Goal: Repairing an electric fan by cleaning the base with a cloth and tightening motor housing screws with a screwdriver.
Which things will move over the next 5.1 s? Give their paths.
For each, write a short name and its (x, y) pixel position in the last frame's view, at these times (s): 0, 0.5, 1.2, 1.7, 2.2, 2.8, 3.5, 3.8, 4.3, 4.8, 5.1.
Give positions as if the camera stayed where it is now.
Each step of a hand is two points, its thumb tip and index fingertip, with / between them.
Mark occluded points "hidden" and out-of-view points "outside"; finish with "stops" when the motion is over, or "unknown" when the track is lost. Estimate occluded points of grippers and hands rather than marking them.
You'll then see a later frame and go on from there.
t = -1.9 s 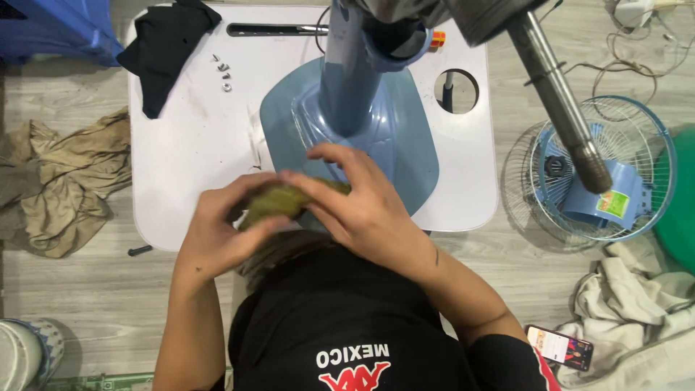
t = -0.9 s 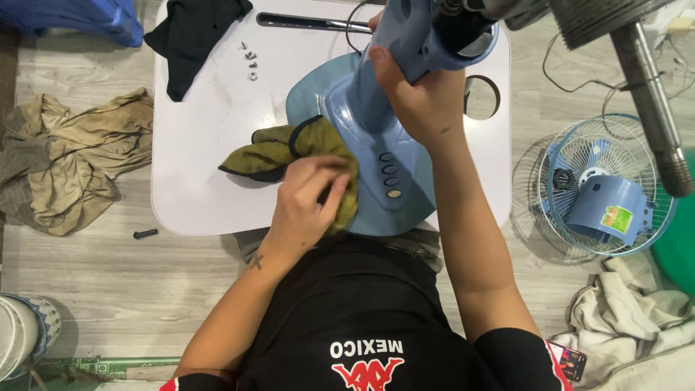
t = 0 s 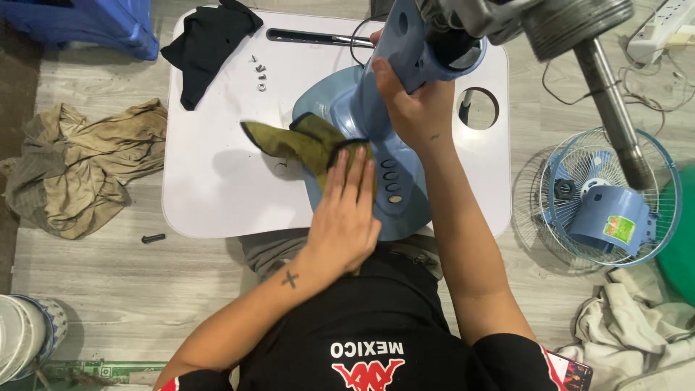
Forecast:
olive green and grey cloth: (315, 152) (309, 139) (323, 146) (317, 137) (323, 169) (387, 207) (390, 177) (372, 179) (386, 101) (388, 114) (405, 126)
blue fan stand with base and motor: (376, 109) (377, 108) (379, 112) (380, 111) (386, 111) (386, 111) (386, 111) (386, 111) (386, 111) (389, 104) (390, 106)
left hand: (376, 213)/(368, 161) (375, 208)/(360, 152) (379, 199)/(390, 169) (363, 180)/(367, 155) (306, 163)/(323, 140) (351, 210)/(366, 188) (319, 178)/(338, 166) (276, 175)/(290, 152) outside outside (381, 8)/outside
right hand: (379, 69)/(387, 34) (377, 66)/(392, 28) (373, 68)/(393, 29) (372, 76)/(385, 38) (430, 95)/(448, 28) (442, 207)/(431, 189) (358, 231)/(379, 195) (419, 206)/(411, 190) (495, 118)/(512, 75) (463, 35)/(507, 23) (445, 47)/(421, 45)

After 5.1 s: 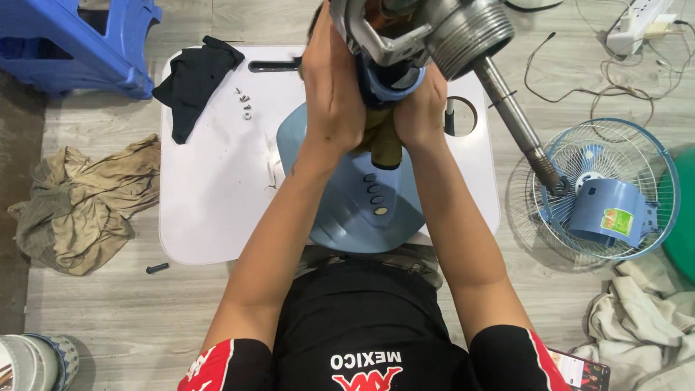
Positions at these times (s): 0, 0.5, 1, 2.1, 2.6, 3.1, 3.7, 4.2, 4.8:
olive green and grey cloth: (380, 136) (368, 142) (366, 144) (367, 156) (349, 164) (326, 191) (324, 177) (320, 186) (321, 190)
left hand: (336, 35)/outside (331, 64)/(356, 25) (327, 81)/(357, 51) (340, 106)/(355, 68) (342, 149)/(332, 137) (324, 218)/(328, 183) (331, 140)/(321, 103) (341, 156)/(318, 115) (343, 194)/(320, 145)
right hand: (412, 61)/(391, 61) (388, 87)/(387, 64) (391, 87)/(380, 75) (397, 121)/(389, 101) (380, 154)/(384, 129) (341, 223)/(333, 195) (390, 223)/(392, 192) (361, 251)/(394, 180) (368, 248)/(394, 172)

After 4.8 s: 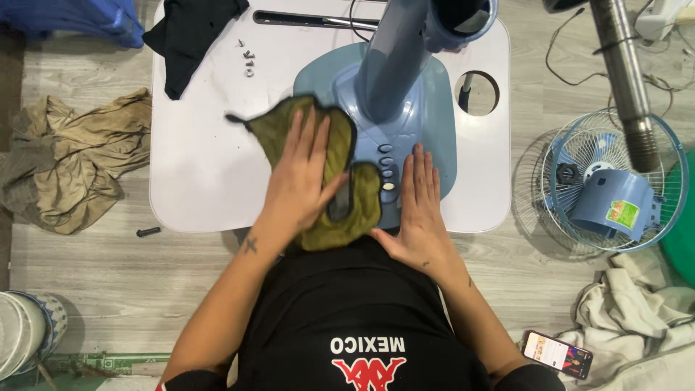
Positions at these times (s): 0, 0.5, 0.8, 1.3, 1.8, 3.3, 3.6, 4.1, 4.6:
olive green and grey cloth: (326, 168) (329, 194) (359, 195) (409, 194) (434, 187) (421, 214) (441, 213) (429, 200) (433, 195)
blue fan stand with base and motor: (382, 96) (377, 83) (377, 82) (377, 82) (372, 89) (375, 80) stops
left hand: (350, 174)/(327, 118) (370, 240)/(371, 196) (386, 231)/(404, 201) (439, 219)/(475, 193) (420, 73)/(384, 12) (419, 56)/(388, 5) (421, 56)/(390, 1) (420, 58)/(389, 1) (422, 64)/outside
right hand: (370, 231)/(407, 154) (381, 212)/(415, 134) (504, 178)/(501, 158) (444, 225)/(451, 200) (431, 138)/(422, 109) (424, 197)/(447, 173) (470, 172)/(507, 147) (449, 202)/(461, 160) (419, 204)/(436, 168)

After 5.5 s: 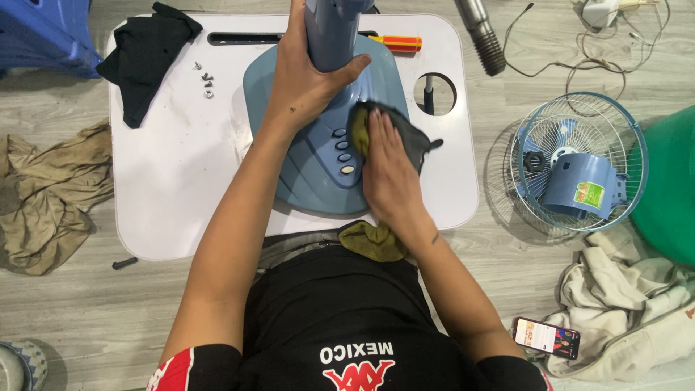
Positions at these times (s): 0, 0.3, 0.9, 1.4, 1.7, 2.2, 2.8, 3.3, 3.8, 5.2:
olive green and grey cloth: (386, 163) (376, 193) (375, 175) (351, 168) (350, 172) (362, 164) (372, 184) (364, 132) (363, 128) (318, 171)
left hand: (375, 65)/outside (374, 63)/outside (375, 69)/(330, 1) (377, 76)/outside (376, 79)/outside (368, 86)/outside (358, 97)/(324, 20) (350, 91)/(293, 8) (355, 89)/outside (273, 191)/(267, 148)
right hand: (371, 161)/(375, 115) (362, 217)/(358, 179) (358, 202)/(343, 158) (315, 191)/(300, 155) (338, 166)/(330, 122) (327, 166)/(322, 122) (384, 132)/(379, 91) (377, 5)/outside (365, 14)/outside (280, 146)/(268, 121)

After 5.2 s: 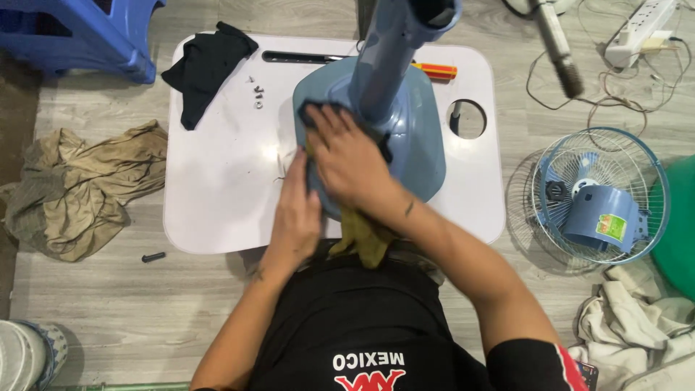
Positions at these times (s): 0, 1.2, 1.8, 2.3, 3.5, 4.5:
olive green and grey cloth: (350, 179) (340, 183) (371, 213) (355, 186) (419, 194) (404, 187)
blue fan stand with base and motor: (374, 103) (383, 102) (383, 102) (385, 98) (386, 105) (368, 116)
left hand: (311, 192)/(307, 154) (301, 200)/(262, 143) (399, 116)/(353, 29) (426, 87)/(413, 37) (426, 87)/(407, 20) (377, 144)/(410, 95)
right hand: (317, 153)/(309, 129) (306, 204)/(304, 181) (355, 256)/(339, 233) (325, 205)/(321, 184) (396, 187)/(415, 141) (391, 166)/(407, 120)

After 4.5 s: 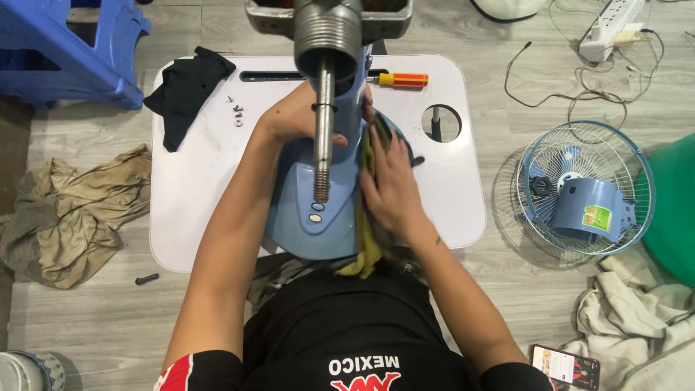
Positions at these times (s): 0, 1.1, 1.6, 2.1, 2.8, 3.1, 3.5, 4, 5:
olive green and grey cloth: (375, 190) (343, 155) (342, 193) (199, 195) (181, 194) stops
red and yellow screwdriver: (400, 79) (400, 79) (400, 79) (400, 79) (403, 85) (444, 79) (435, 62) (375, 79) (396, 176)
small silver nut: (238, 123) (238, 123) (238, 123) (238, 123) hidden hidden hidden hidden (286, 169)
metal screwdriver shaft: hidden hidden hidden hidden (380, 83) (402, 72) (411, 51) (249, 25) (318, 182)
left hand: (341, 151)/(368, 102) (304, 87)/(322, 73) (356, 207)/(339, 154) (208, 204)/(190, 165) (249, 124)/(230, 123) (239, 120)/(230, 123) (265, 82)/(281, 87) (288, 44)/(292, 48) (317, 182)/(317, 179)
right hand: (362, 171)/(373, 125) (341, 124)/(365, 67) (385, 190)/(371, 166) (386, 169)/(375, 145) (411, 93)/(404, 78) (453, 89)/(441, 74) (436, 74)/(428, 50) (380, 90)/(371, 68) (395, 186)/(405, 172)

